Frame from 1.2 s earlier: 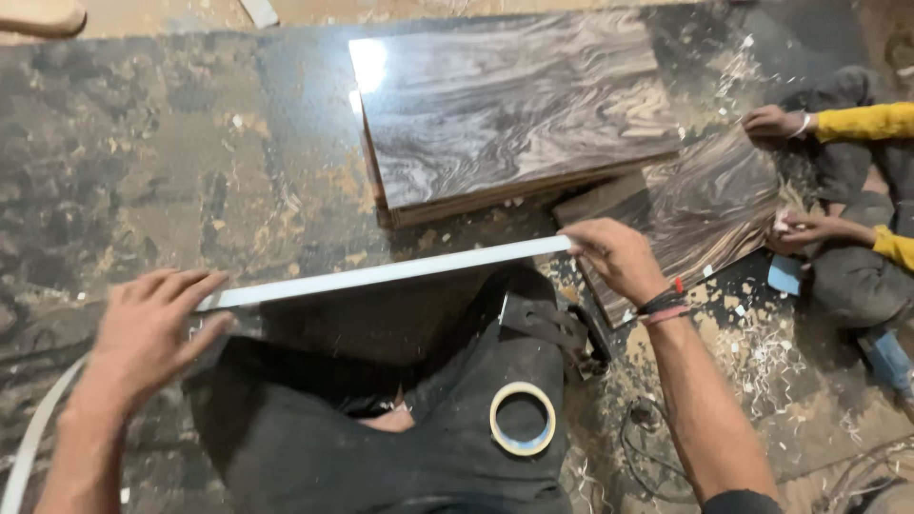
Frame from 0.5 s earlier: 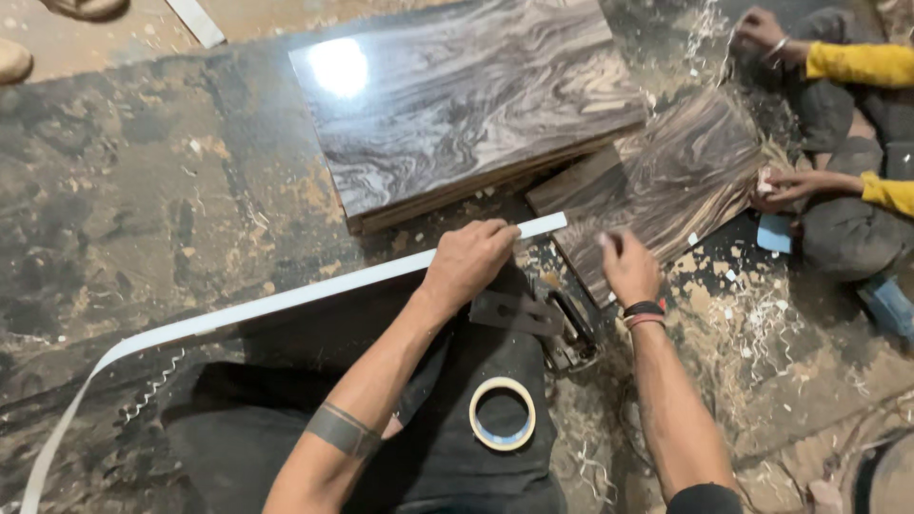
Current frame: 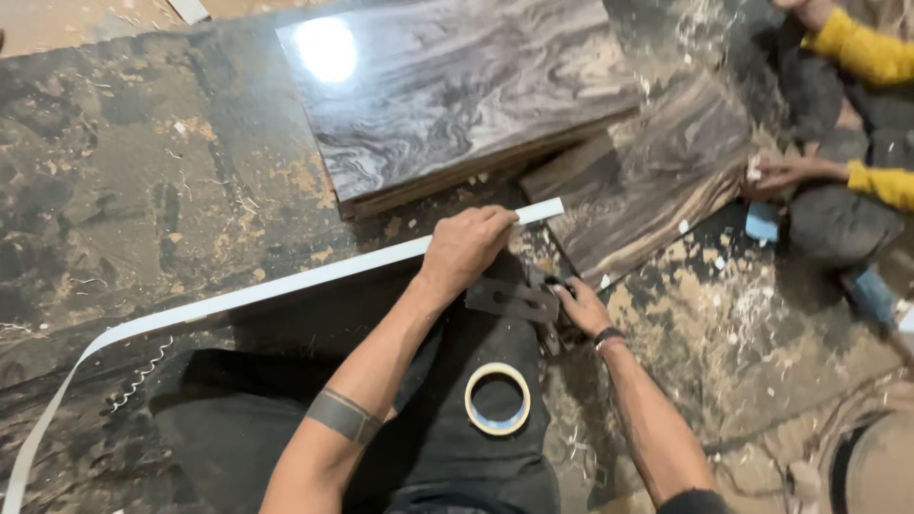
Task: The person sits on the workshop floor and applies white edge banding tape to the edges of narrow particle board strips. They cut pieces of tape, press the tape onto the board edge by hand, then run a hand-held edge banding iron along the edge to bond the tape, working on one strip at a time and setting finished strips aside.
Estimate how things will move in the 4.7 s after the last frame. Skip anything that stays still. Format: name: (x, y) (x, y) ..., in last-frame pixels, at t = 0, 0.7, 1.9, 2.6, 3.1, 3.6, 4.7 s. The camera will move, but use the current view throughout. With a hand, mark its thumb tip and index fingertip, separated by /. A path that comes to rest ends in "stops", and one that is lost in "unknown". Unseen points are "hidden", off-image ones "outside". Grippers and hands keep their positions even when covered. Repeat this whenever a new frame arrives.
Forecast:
edge banding iron with black handle: (563, 311) (612, 220) (512, 220) (544, 208) (452, 236) (367, 260) (232, 307)
long white edge banding tape strip: (321, 274) (323, 273) (307, 283) (300, 286) (306, 287) (332, 272) (283, 288)
left hand: (510, 231)/(512, 222) (526, 224)/(525, 214) (473, 245)/(466, 241) (417, 259)/(402, 249) (409, 265)/(393, 257) (334, 282)/(319, 270) (277, 300)/(259, 287)
right hand: (552, 281)/(559, 280) (643, 171)/(644, 168) (540, 164)/(563, 157) (572, 146)/(585, 145) (485, 179)/(503, 176) (397, 214)/(404, 198) (303, 239)/(311, 234)

